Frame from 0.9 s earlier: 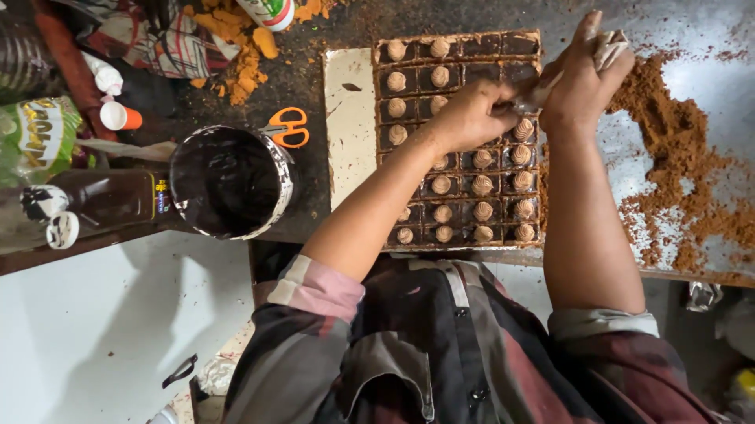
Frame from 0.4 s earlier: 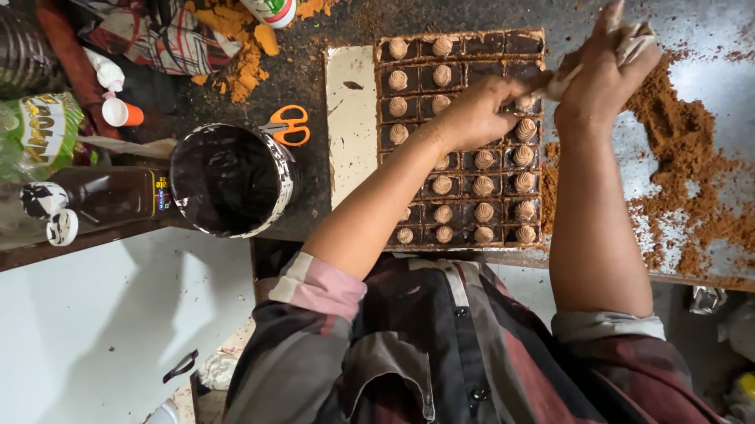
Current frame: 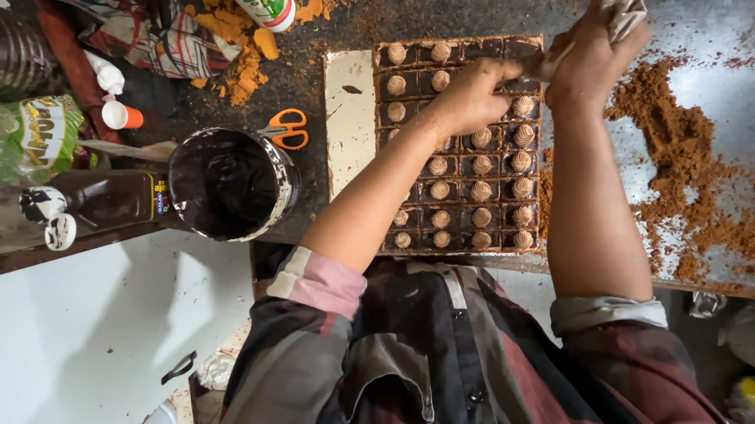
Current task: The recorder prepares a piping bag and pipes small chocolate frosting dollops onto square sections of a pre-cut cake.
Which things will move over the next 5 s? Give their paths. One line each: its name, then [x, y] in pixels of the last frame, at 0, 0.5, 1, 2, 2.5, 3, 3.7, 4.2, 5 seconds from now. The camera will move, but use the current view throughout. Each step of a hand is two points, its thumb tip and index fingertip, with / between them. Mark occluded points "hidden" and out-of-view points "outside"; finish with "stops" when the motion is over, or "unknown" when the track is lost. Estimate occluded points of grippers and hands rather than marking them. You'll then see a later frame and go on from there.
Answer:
piping bag of chocolate frosting: [584, 42] [584, 47] [574, 36] [560, 22] [557, 22] [565, 41] [663, 39] [629, 84] [613, 93]
left hand: [505, 103]/[521, 72] [507, 104]/[530, 76] [500, 94]/[513, 61] [481, 87]/[512, 45] [486, 87]/[512, 50] [483, 109]/[504, 80] [467, 116]/[464, 73] [351, 141]/[348, 109] [343, 211]/[340, 158]
right hand: [607, 4]/[613, 10] outside/[611, 13] [590, 1]/outside outside outside outside/[586, 8] outside [595, 61]/[606, 41] [542, 155]/[515, 130]

